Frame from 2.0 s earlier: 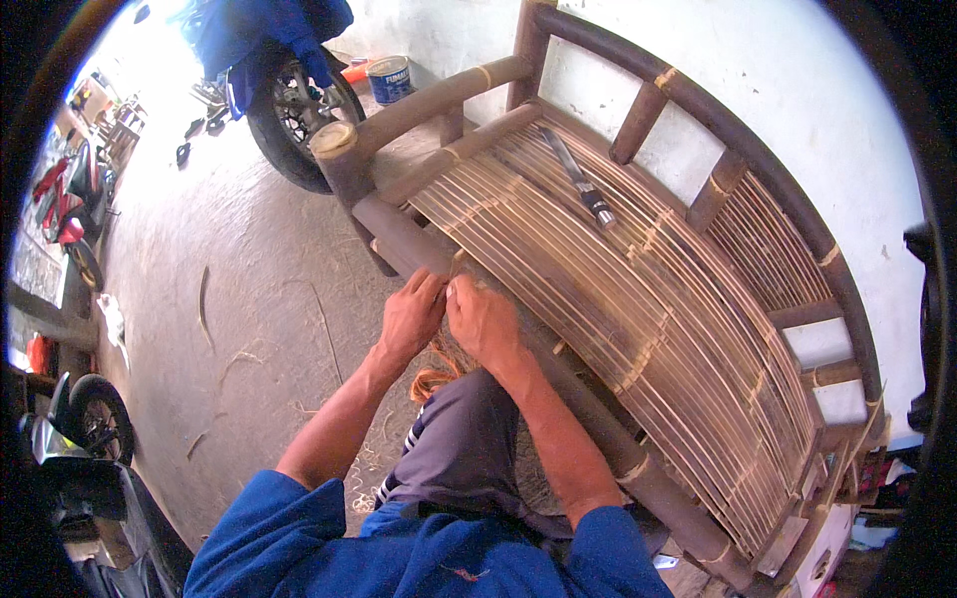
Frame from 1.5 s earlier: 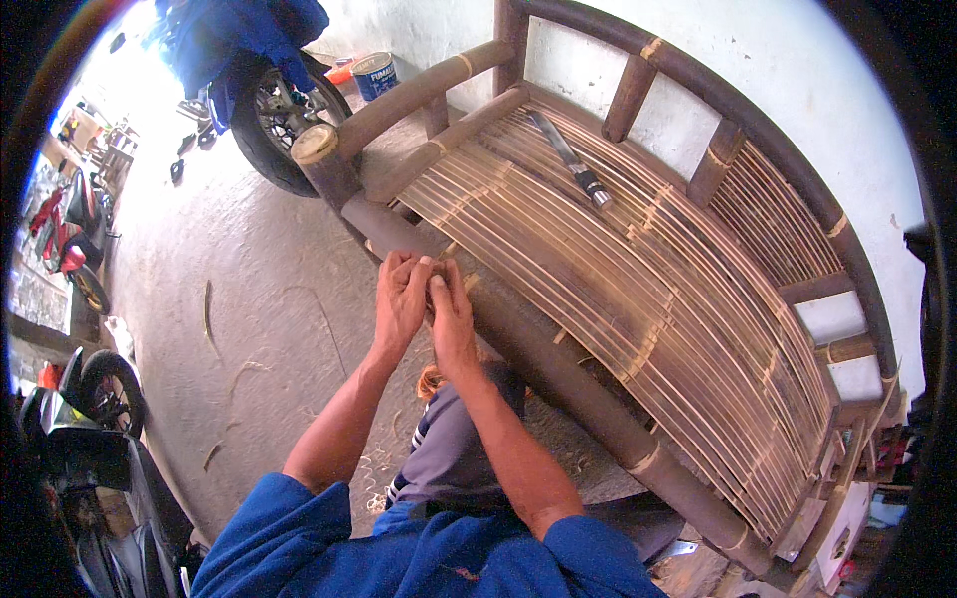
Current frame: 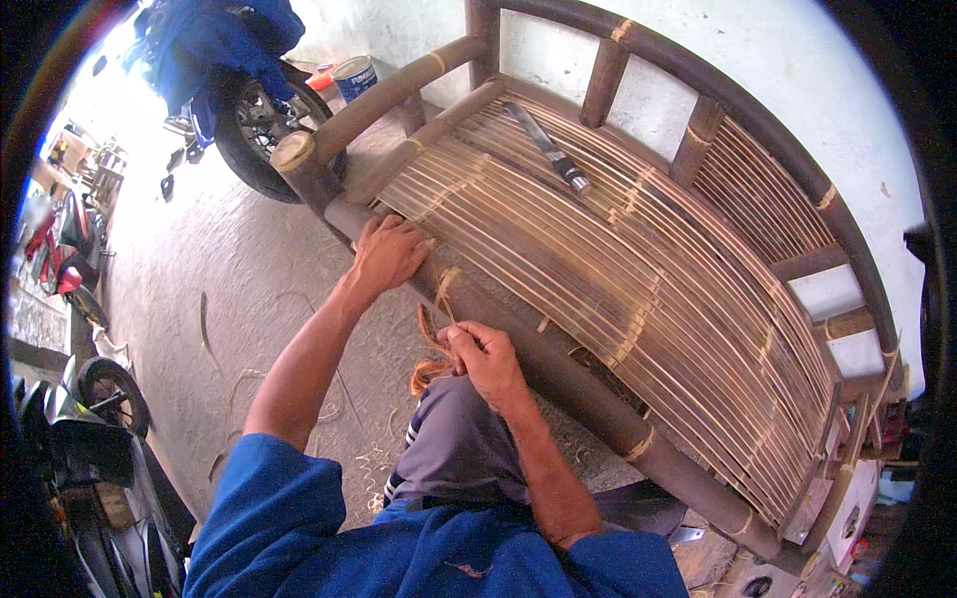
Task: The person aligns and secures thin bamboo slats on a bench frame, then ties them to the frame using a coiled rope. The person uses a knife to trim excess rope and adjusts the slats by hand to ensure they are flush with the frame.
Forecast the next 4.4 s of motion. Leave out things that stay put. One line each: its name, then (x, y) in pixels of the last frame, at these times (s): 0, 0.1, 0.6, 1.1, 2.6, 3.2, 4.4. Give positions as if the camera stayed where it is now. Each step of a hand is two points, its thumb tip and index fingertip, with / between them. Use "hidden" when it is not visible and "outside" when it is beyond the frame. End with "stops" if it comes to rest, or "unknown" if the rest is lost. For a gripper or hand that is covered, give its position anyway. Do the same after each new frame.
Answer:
thin orange rope strand: (447, 309) (448, 307) (471, 281) (456, 293) (474, 409) hidden hidden
left hand: (425, 245)/(419, 243) (429, 246)/(421, 243) (447, 239)/(433, 240) (439, 241)/(427, 241) (397, 297)/(401, 291) (256, 317)/(248, 329) (459, 403)/(457, 396)
right hand: (450, 331)/(439, 339) (447, 325)/(438, 331) (470, 310)/(461, 317) (462, 309)/(452, 314) (378, 468)/(389, 467) (674, 442)/(672, 440) (641, 391)/(647, 401)

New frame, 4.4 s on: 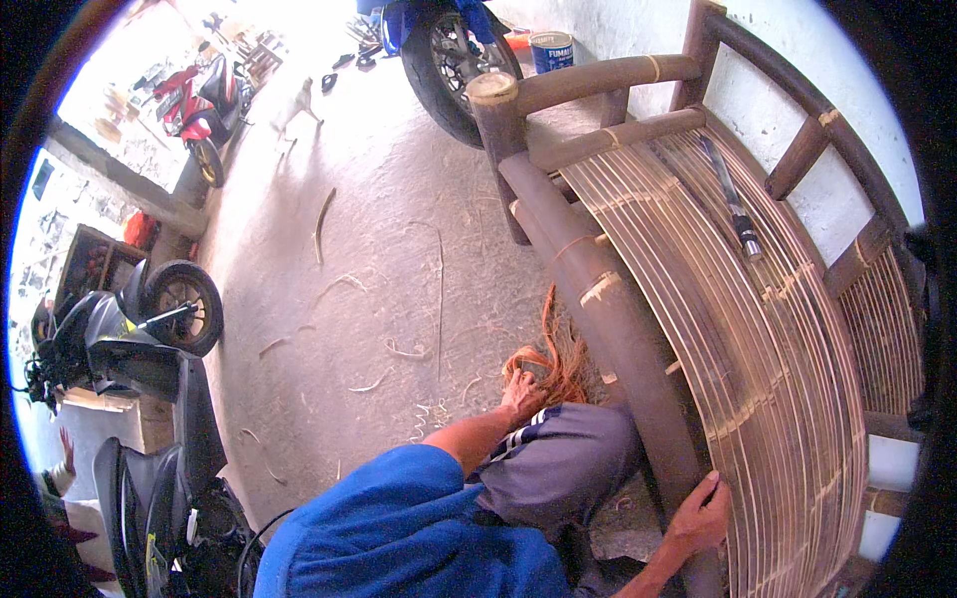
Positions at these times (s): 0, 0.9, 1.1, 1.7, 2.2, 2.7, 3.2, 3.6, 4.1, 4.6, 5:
thin orange rope strand: hidden hidden hidden hidden (643, 460) (707, 424) (609, 400) (633, 471) (646, 469) (620, 446) (627, 477)
left hand: (538, 401)/(539, 393) (536, 400)/(536, 398) (536, 387)/(534, 383) (619, 459)/(616, 443) (758, 452)/(710, 465) (706, 203)/(708, 262) (438, 234)/(444, 251) (431, 327)/(426, 328) (535, 383)/(525, 381) (538, 302)/(533, 315) (658, 509)/(657, 488)
right hand: (714, 473)/(712, 484) (715, 469)/(712, 479) (715, 468)/(711, 479) (617, 466)/(645, 423) (677, 448)/(670, 416) (716, 510)/(703, 485) (742, 540)/(723, 531) (737, 551)/(723, 552) (710, 547)/(703, 547) (633, 511)/(640, 501) (622, 509)/(621, 489)

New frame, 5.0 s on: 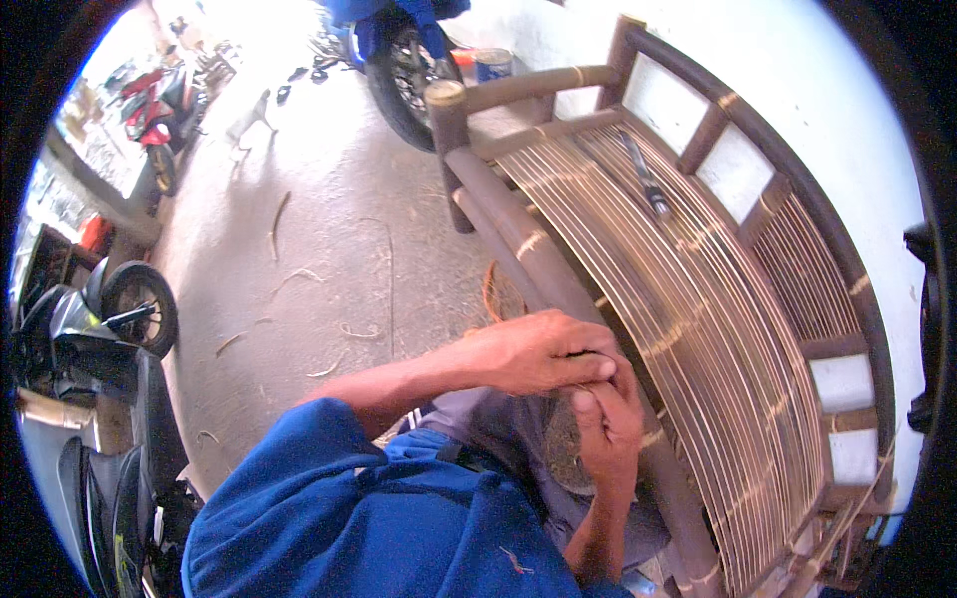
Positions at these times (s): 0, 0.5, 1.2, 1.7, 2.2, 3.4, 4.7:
thin orange rope strand: (578, 389) (593, 419) (606, 377) (583, 350) (538, 354) (579, 412) (599, 437)
left hand: (607, 373)/(603, 369) (600, 398)/(582, 398) (593, 349)/(575, 349) (502, 246)/(493, 244) (438, 226)/(429, 220) (562, 385)/(554, 382) (584, 416)/(578, 423)
right hand: (578, 391)/(573, 378) (602, 431)/(584, 435) (612, 406)/(586, 421) (649, 433)/(627, 446) (608, 436)/(594, 453) (597, 436)/(584, 443) (617, 458)/(612, 458)

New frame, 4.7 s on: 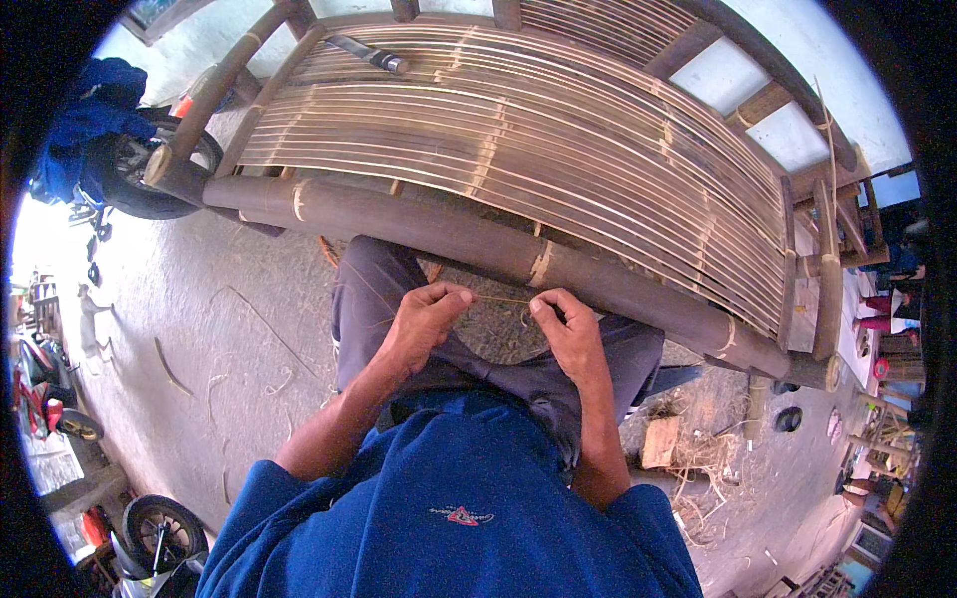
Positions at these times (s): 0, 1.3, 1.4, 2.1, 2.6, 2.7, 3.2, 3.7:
thin orange rope strand: (501, 299) (479, 283) (479, 284) (474, 286) (452, 280) (449, 276) (407, 248) hidden
left hand: (468, 294)/(472, 303) (460, 283)/(466, 284) (463, 289)/(468, 291) (458, 276)/(461, 289) (440, 282)/(439, 286) (437, 283)/(438, 290) (376, 245)/(374, 249) (354, 189)/(349, 185)
right hand: (533, 304)/(534, 306) (495, 294)/(498, 285) (494, 288)/(496, 280) (482, 296)/(489, 290) (461, 279)/(469, 273) (459, 277)/(466, 272) (439, 256)/(446, 252) (426, 259)/(420, 266)

